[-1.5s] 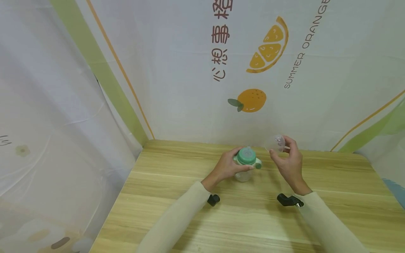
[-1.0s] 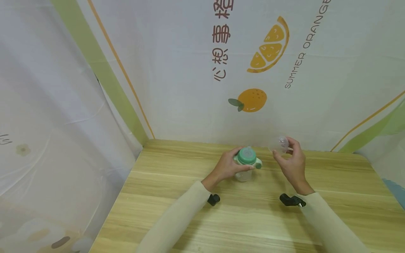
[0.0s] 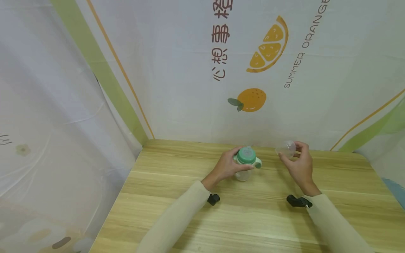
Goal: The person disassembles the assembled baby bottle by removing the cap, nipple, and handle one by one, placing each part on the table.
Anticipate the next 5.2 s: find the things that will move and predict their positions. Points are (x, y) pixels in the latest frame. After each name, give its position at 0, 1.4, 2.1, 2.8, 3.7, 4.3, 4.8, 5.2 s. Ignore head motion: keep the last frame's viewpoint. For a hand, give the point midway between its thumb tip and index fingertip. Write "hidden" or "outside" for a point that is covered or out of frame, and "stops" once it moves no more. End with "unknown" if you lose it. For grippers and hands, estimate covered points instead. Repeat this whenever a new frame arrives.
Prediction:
clear plastic bottle cap: (286, 149) (298, 156) (300, 162) (302, 169) (304, 174) stops
right hand: (285, 149) (296, 154) (299, 162) (300, 170) (301, 174) stops

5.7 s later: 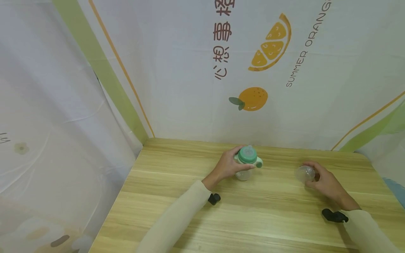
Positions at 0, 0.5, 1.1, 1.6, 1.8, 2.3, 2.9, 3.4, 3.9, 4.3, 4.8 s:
right hand: (301, 174) (302, 168) (302, 156) (281, 154) (269, 156) (249, 154) (245, 153) (244, 154) (244, 155) stops

